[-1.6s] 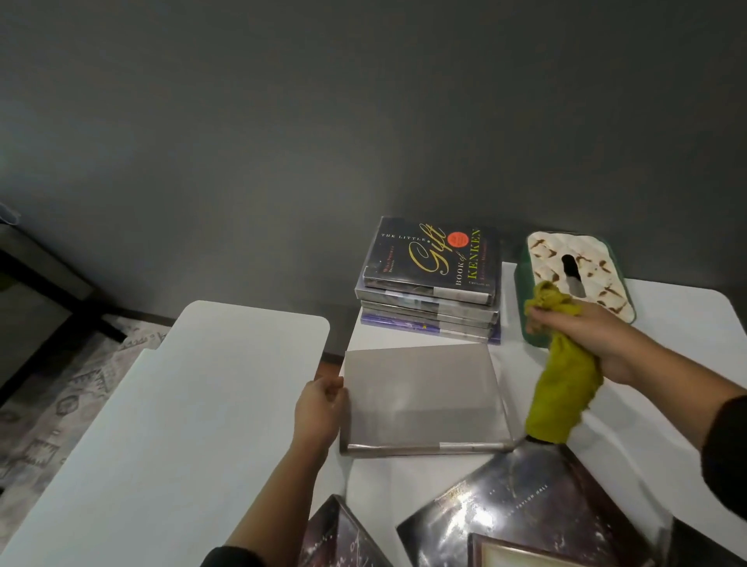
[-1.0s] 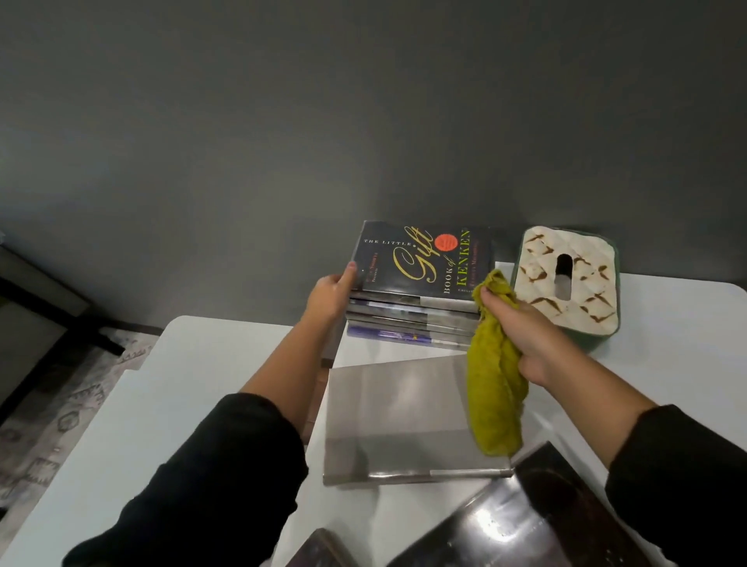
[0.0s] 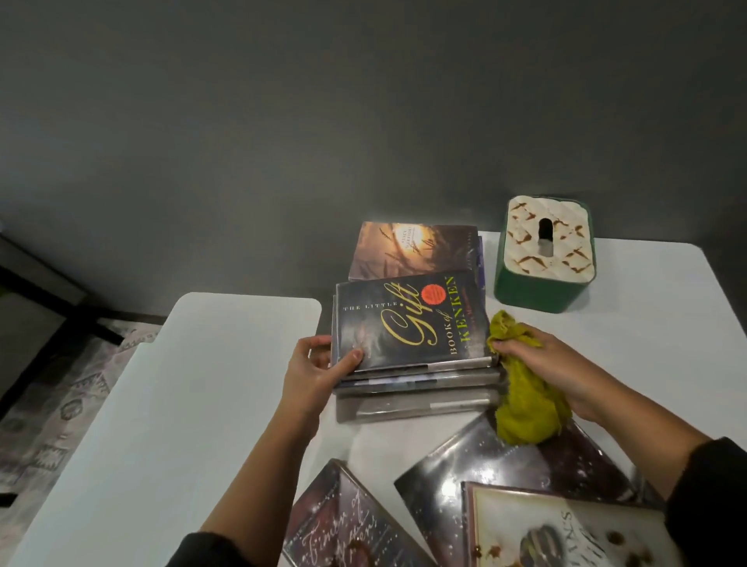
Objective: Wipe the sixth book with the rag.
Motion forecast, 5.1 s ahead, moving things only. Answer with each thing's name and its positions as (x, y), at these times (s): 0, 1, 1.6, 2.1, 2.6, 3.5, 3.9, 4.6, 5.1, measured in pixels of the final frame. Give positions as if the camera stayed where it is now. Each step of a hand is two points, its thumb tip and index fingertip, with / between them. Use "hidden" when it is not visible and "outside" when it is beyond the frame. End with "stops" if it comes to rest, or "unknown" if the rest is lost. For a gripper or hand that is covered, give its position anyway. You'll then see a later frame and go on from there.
yellow-green rag: (525, 392) (526, 397) (502, 333) (476, 290) (474, 298) (471, 334) (469, 335) (470, 336) (479, 325)
grey plastic-covered book: (416, 403) (418, 407) (408, 310) (408, 277) (410, 277) (418, 280) stops
small pile of books with black KenKen gift book on top: (412, 327) (415, 342) (412, 241) (414, 219) (418, 222) (423, 222) stops
left hand: (367, 355)/(338, 343) (367, 363)/(342, 355) (352, 260)/(350, 255) (360, 230)/(366, 235) (356, 227)/(378, 239) (363, 290)/(369, 271) (360, 277)/(365, 270) (364, 293)/(366, 277) (359, 269)/(354, 253)
right hand: (487, 343)/(485, 338) (479, 340)/(472, 361) (482, 265)/(474, 265) (472, 230)/(470, 245) (484, 244)/(481, 251) (476, 290)/(486, 273) (478, 291)/(488, 274) (475, 296)/(484, 287) (488, 270)/(494, 254)

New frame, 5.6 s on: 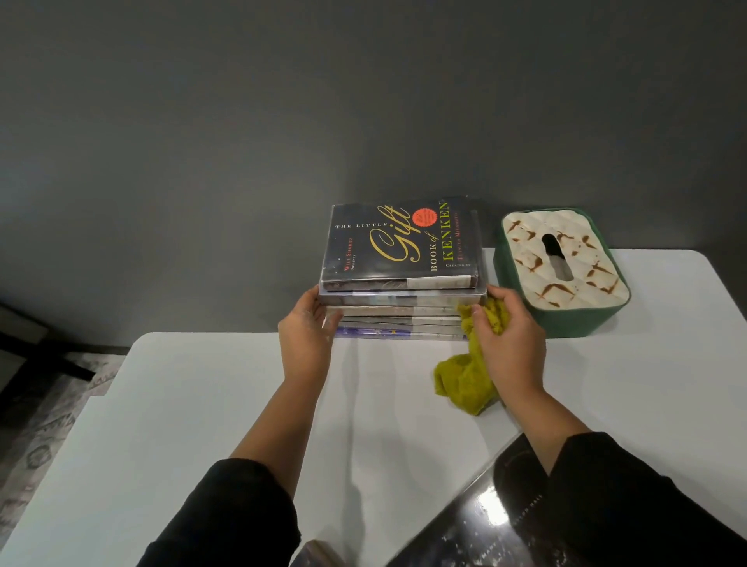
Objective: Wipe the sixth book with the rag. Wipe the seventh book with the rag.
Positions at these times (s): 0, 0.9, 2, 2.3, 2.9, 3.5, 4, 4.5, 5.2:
yellow-green rag: (470, 367) (467, 364) (469, 356) (470, 362) (469, 358) (466, 356) (492, 353) outside outside
left hand: (336, 310)/(330, 289) (339, 304)/(312, 265) (346, 311)/(321, 282) (336, 315)/(333, 308) (336, 296)/(322, 274) (331, 286)/(324, 284) (345, 325)/(317, 294) (453, 470)/(430, 417) outside
right hand: (475, 304)/(480, 291) (471, 307)/(486, 283) (449, 309)/(492, 272) (457, 313)/(482, 296) (463, 304)/(485, 271) (458, 299)/(476, 285) (491, 294)/(507, 277) outside outside

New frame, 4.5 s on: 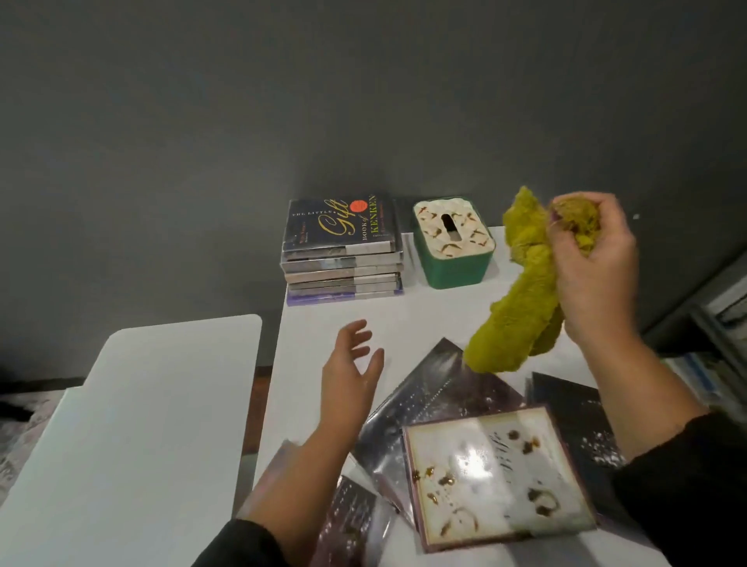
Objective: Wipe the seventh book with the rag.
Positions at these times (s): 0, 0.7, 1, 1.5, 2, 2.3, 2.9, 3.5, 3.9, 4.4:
yellow-green rag: (528, 292) (624, 468) (605, 496) (610, 509) (609, 474) (558, 388) (441, 399) (429, 341) (429, 302) (456, 298)
cream and maroon book, The Fireman's Wife: (496, 477) (496, 477) (481, 461) (479, 454) (465, 414) (436, 349) (366, 319) (369, 294) (373, 283) (387, 281)
left hand: (382, 347)/(365, 319) (432, 465)/(408, 440) (439, 488)/(414, 480) (416, 490)/(417, 496) (402, 460)/(420, 457) (342, 361)/(365, 364) (317, 302)/(366, 294) (335, 275)/(382, 264) (344, 264)/(387, 251) (361, 264)/(402, 252)
right hand: (550, 218)/(555, 202) (615, 433)/(600, 382) (576, 485)/(563, 435) (582, 492)/(558, 445) (583, 428)/(572, 386) (556, 318)/(538, 313) (457, 311)/(441, 307) (412, 338)/(398, 305) (411, 321)/(406, 290) (435, 288)/(438, 271)

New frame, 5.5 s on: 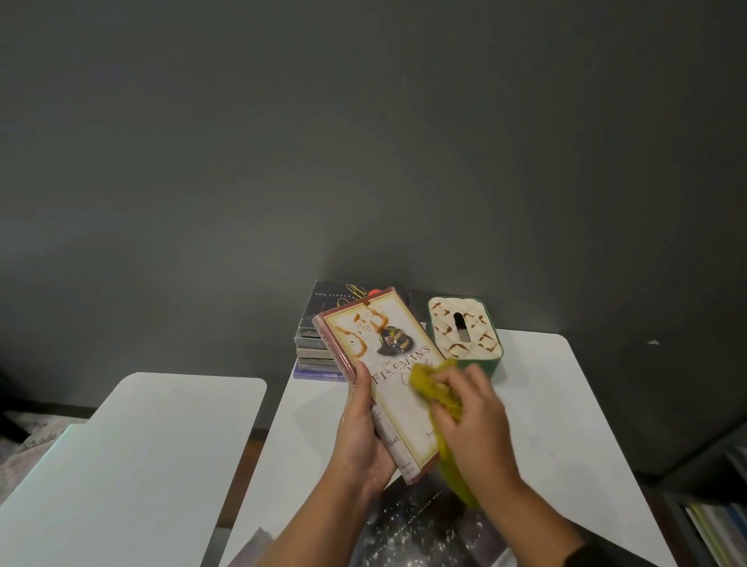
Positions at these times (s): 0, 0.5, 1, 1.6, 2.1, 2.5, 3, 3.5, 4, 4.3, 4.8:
yellow-green rag: (444, 415) (462, 432) (469, 445) (464, 450) (469, 453) (461, 460) (441, 459) (417, 464) (395, 470) (404, 472) (405, 462)
cream and maroon book, The Fireman's Wife: (392, 379) (402, 385) (411, 390) (414, 393) (417, 398) (419, 408) (417, 410) (430, 415) (414, 411) (420, 411) (416, 393)
left hand: (368, 362)/(407, 356) (376, 364)/(412, 355) (383, 369)/(414, 360) (381, 370)/(418, 362) (382, 374)/(419, 370) (443, 447)/(430, 391) (428, 463)/(426, 393) (350, 373)/(429, 388) (338, 373)/(409, 380) (334, 370)/(402, 375) (330, 356)/(407, 360)
right hand: (423, 394)/(427, 379) (440, 382)/(445, 370) (450, 376)/(454, 366) (436, 368)/(440, 359) (441, 357)/(442, 351) (433, 378)/(432, 368) (407, 405)/(399, 389) (382, 450)/(370, 425) (368, 471)/(358, 445) (368, 459)/(355, 431) (370, 411)/(353, 388)

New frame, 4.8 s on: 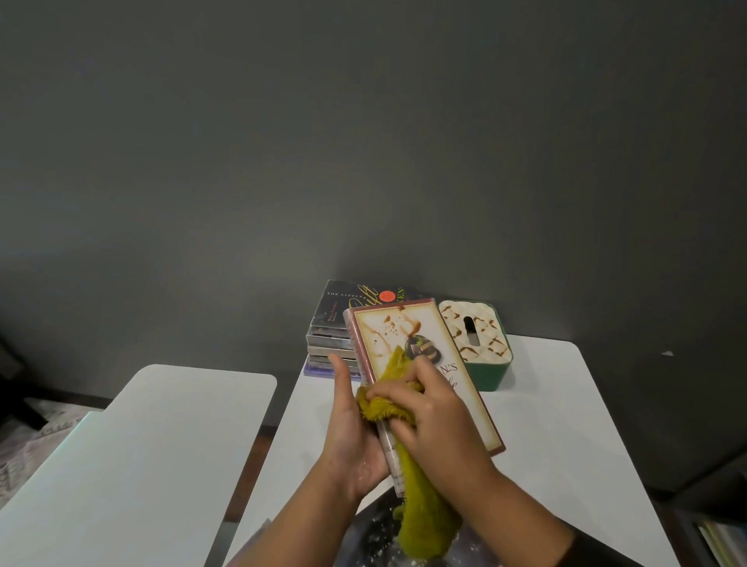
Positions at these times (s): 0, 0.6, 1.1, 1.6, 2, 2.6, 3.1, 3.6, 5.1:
yellow-green rag: (413, 458) (439, 450) (457, 460) (466, 450) (494, 441) (500, 428) (487, 435) (471, 452) (392, 448)
cream and maroon book, The Fireman's Wife: (425, 392) (431, 403) (447, 423) (456, 429) (465, 440) (472, 451) (466, 454) (455, 449) (406, 390)
left hand: (342, 352)/(417, 359) (424, 433)/(431, 383) (437, 453)/(441, 398) (443, 462)/(452, 405) (446, 474)/(454, 416) (449, 485)/(462, 421) (446, 489)/(457, 424) (436, 486)/(452, 422) (360, 373)/(410, 378)
right hand: (379, 407)/(363, 384) (416, 394)/(402, 366) (431, 389)/(422, 365) (441, 364)/(434, 344) (479, 342)/(477, 327) (486, 341)/(483, 328) (471, 347)/(467, 332) (452, 363)/(446, 347) (373, 460)/(372, 429)

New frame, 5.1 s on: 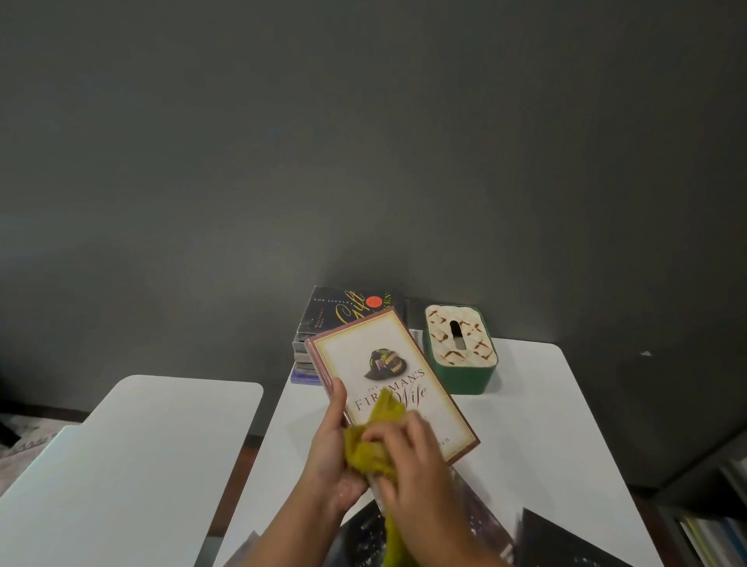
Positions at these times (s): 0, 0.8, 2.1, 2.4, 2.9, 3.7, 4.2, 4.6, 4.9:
yellow-green rag: (379, 454) (429, 445) (446, 418) (397, 453) (419, 453) (498, 423) (486, 415) (479, 412) (482, 427)
cream and maroon book, The Fireman's Wife: (392, 395) (384, 398) (435, 397) (427, 390) (449, 413) (450, 436) (452, 414) (447, 385) (417, 367)
left hand: (346, 379)/(397, 382) (337, 374)/(382, 373) (372, 380)/(406, 378) (371, 372)/(416, 372) (406, 401)/(433, 404) (430, 440)/(437, 409) (427, 430)/(433, 392) (405, 414)/(429, 361) (368, 366)/(388, 349)
right hand: (360, 466)/(358, 435) (420, 456)/(409, 398) (442, 357)/(442, 310) (384, 414)/(376, 362) (412, 375)/(419, 329) (515, 361)/(501, 349) (514, 345)/(507, 328) (510, 327)/(468, 344) (484, 380)/(446, 373)

